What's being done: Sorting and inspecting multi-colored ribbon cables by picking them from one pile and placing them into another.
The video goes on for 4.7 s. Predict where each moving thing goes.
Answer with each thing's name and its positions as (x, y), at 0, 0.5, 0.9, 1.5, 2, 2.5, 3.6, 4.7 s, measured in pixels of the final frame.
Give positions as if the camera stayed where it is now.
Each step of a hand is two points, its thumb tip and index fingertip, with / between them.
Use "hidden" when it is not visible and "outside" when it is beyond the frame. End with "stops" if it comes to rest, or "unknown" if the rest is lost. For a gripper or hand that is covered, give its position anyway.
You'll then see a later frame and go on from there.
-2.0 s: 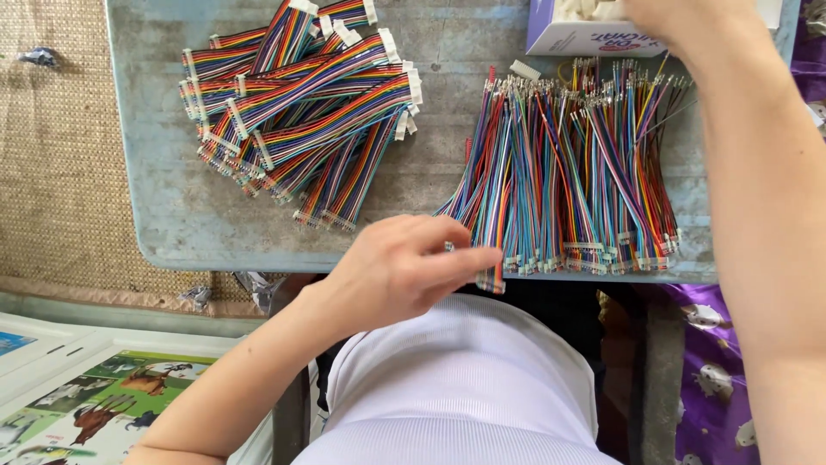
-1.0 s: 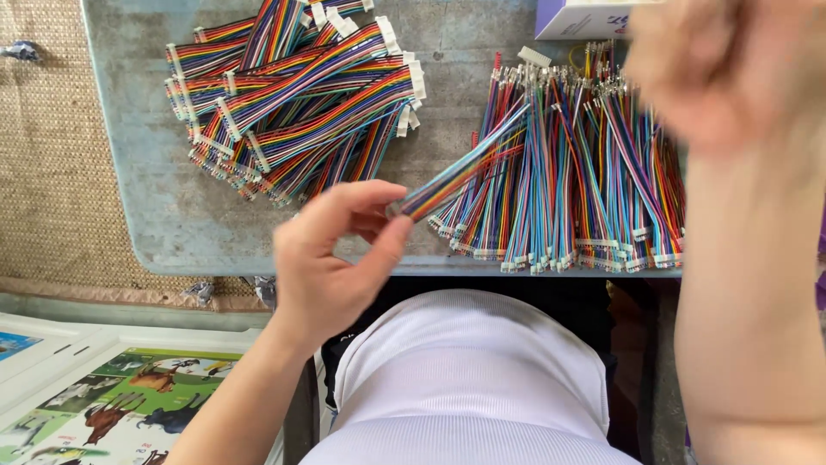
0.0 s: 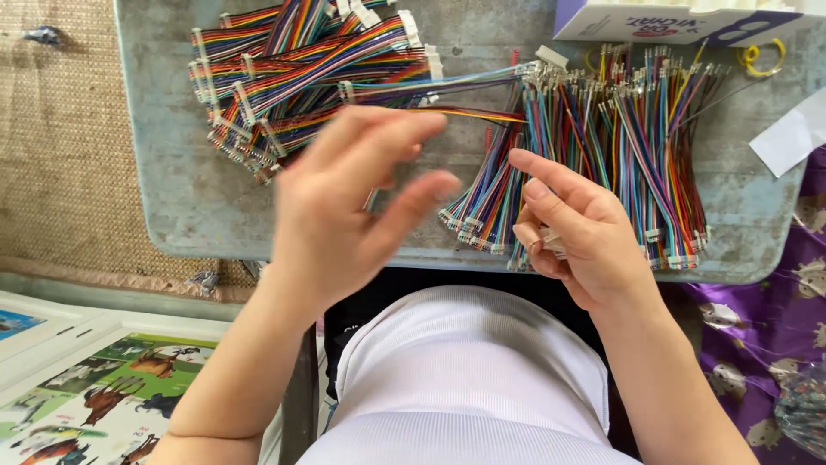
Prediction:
rainbow ribbon cable: (432, 93) (427, 128) (429, 139) (409, 117) (425, 82) (478, 95) (531, 116) (443, 142)
handful of white plastic connectors: (551, 240) (548, 240) (543, 239) (536, 239) (512, 224) (514, 230) (549, 233) (530, 247)
left hand: (433, 172)/(425, 123) (384, 144)/(363, 134) (388, 148)/(359, 136) (363, 126)/(361, 125) (277, 125)/(273, 98) (464, 175)/(429, 142) (486, 193)/(480, 156) (483, 213)/(501, 201)
right hand: (530, 187)/(513, 154) (528, 188)/(519, 146) (527, 185)/(534, 136) (518, 191)/(505, 158) (496, 165)/(480, 139) (492, 172)/(479, 143) (488, 207)/(480, 209) (479, 246)/(495, 262)

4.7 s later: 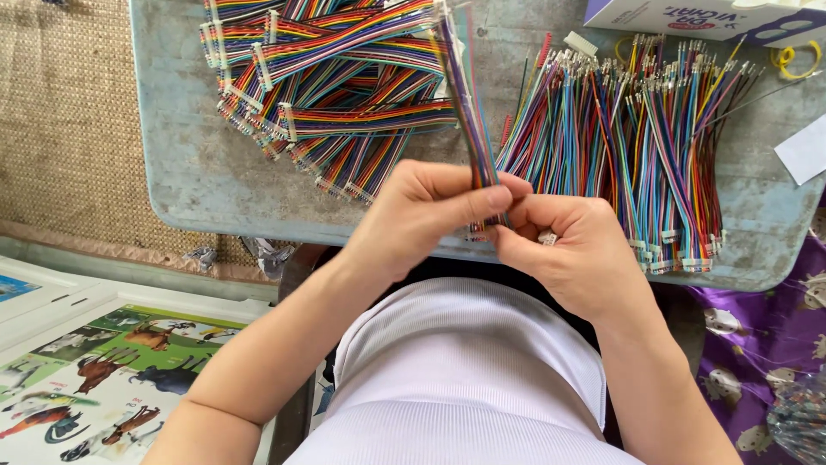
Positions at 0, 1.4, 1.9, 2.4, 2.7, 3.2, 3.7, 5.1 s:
rainbow ribbon cable: (467, 123) (456, 257) (455, 256) (459, 254) (456, 254) (454, 246) (455, 247) (442, 257)
handful of white plastic connectors: (547, 238) (563, 247) (559, 250) (561, 252) (557, 248) (551, 252) (549, 249) (534, 259)
left hand: (505, 198)/(523, 188) (513, 228)/(486, 254) (512, 226)/(484, 253) (508, 221)/(516, 236) (506, 226)/(517, 232) (502, 217)/(505, 230) (502, 218)/(506, 234) (504, 226)/(501, 242)
right hand: (495, 233)/(510, 251) (537, 190)/(498, 190) (531, 192)/(500, 191) (531, 196)/(512, 193) (535, 190)/(511, 200) (528, 193)/(509, 192) (530, 183)/(526, 223) (512, 193)/(491, 194)

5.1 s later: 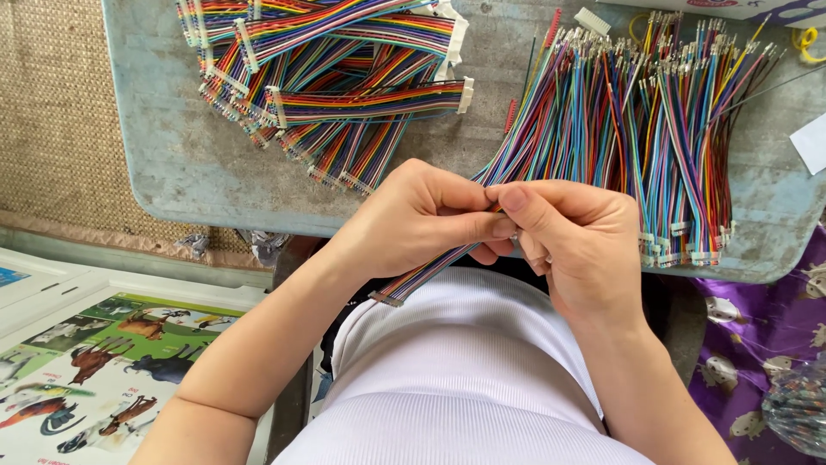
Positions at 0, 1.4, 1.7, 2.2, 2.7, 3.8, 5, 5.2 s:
rainbow ribbon cable: (445, 256) (415, 246) (416, 243) (416, 235) (414, 227) (420, 218) (353, 74) (353, 74)
rainbow ribbon cable: hidden hidden hidden hidden hidden hidden (560, 146) (610, 168)
handful of white plastic connectors: (542, 258) (562, 266) (556, 265) (568, 250) (566, 225) (554, 217) (674, 255) (667, 243)
white plastic connector: hidden (520, 232) (515, 235) (516, 230) (509, 221) (503, 205) outside outside
left hand: (511, 224)/(508, 241) (489, 250)/(488, 263) (489, 248)/(487, 262) (492, 242)/(479, 257) (490, 235)/(476, 251) (479, 222)/(444, 230) (553, 260)/(569, 226) (586, 273)/(599, 247)
right hand: (520, 188)/(497, 188) (530, 236)/(517, 229) (526, 241)/(509, 226) (526, 238)/(514, 223) (511, 227)/(513, 220) (504, 213)/(503, 201) (629, 230)/(621, 211) (620, 220)/(615, 193)

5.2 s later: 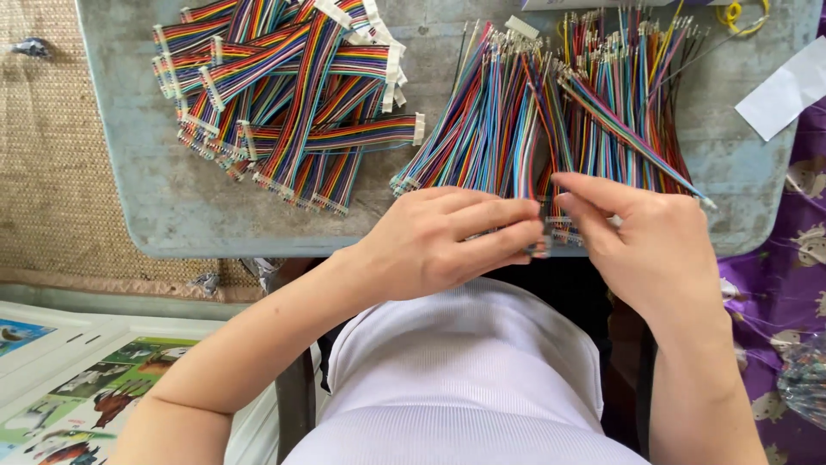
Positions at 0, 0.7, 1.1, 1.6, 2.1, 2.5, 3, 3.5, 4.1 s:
rainbow ribbon cable: (527, 155) (474, 152) (495, 204) (472, 150) (434, 182) (437, 242) (431, 251) (427, 252) (420, 255)
handful of white plastic connectors: (614, 221) hidden hidden hidden (518, 283) hidden hidden hidden hidden
left hand: (523, 256)/(529, 229) (461, 250)/(495, 261) (465, 256)/(503, 241) (482, 243)/(516, 214) (412, 109)/(449, 100) (487, 217)/(423, 237) (475, 218)/(440, 243) (477, 220)/(479, 224) (481, 214)/(481, 227)
right hand: (568, 205)/(561, 181) (543, 256)/(504, 271) (507, 286)/(521, 312) (484, 247)/(509, 281) (462, 286)/(447, 279) (502, 175)/(476, 170) (493, 181)/(470, 176) (492, 180)/(465, 177) (492, 184)/(467, 183)

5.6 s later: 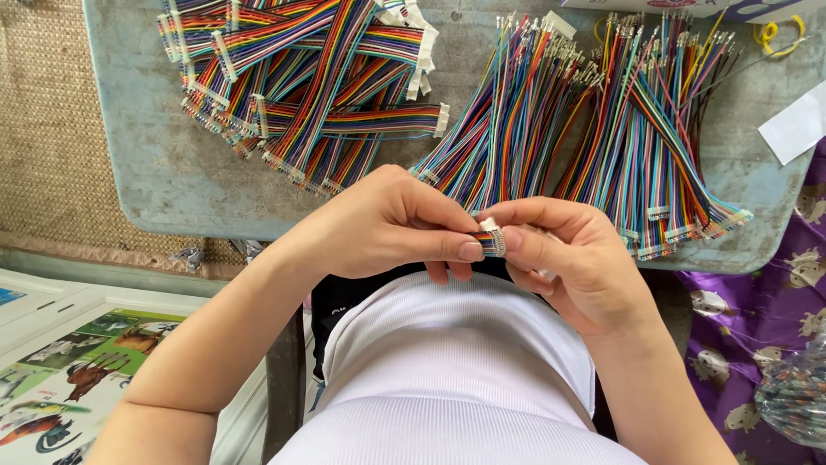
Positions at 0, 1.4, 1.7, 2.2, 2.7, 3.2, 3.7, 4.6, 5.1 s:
rainbow ribbon cable: (407, 248) (402, 241) (400, 241) (402, 237) (408, 230) (413, 228) (396, 222) (333, 116) (333, 116)
handful of white plastic connectors: (549, 258) (552, 238) (551, 236) (551, 234) (553, 231) (551, 230) (543, 230) (559, 255) (563, 251)
white plastic connector: (490, 227) (499, 236) (497, 233) (497, 229) (497, 226) (501, 223) (490, 220) (429, 108) (429, 108)
left hand: (476, 252)/(483, 260) (474, 247)/(460, 261) (472, 247)/(459, 262) (476, 243)/(463, 257) (474, 237)/(464, 257) (477, 234)/(449, 250) (472, 220)/(442, 235) (521, 216)/(534, 223) (527, 228)/(552, 210)
right hand: (505, 239)/(486, 218) (508, 243)/(497, 223) (506, 242)/(499, 222) (504, 234)/(499, 223) (497, 234)/(496, 224) (501, 227)/(500, 214) (497, 221)/(494, 206) (520, 255)/(511, 258) (517, 240)/(523, 271)

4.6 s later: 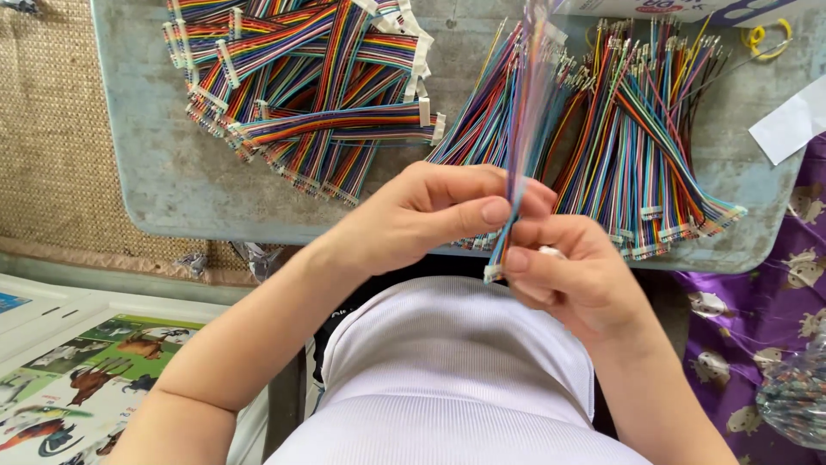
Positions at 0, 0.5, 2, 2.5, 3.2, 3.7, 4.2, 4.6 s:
rainbow ribbon cable: (520, 155) (528, 147) (447, 247) (436, 250) (418, 240) (417, 261) (404, 247) (405, 248)
handful of white plastic connectors: (550, 253) (553, 249) (564, 239) (566, 230) (538, 235) (541, 231) (552, 264) (548, 263)
white plastic connector: hidden hidden hidden hidden (521, 202) (491, 229) (502, 239) (501, 241)
left hand: (508, 212)/(522, 220) (516, 225)/(541, 208) (504, 222)/(506, 230) (504, 223)/(503, 230) (482, 223)/(502, 228) (481, 265)/(489, 275) (468, 252)/(466, 270) (469, 252)/(465, 269)
right hand: (512, 254)/(504, 257) (510, 239)/(516, 269) (536, 189)/(497, 182) (525, 188)/(495, 185) (530, 211)/(497, 183) (501, 232)/(490, 215) (509, 241)/(496, 230) (510, 248)/(493, 230)

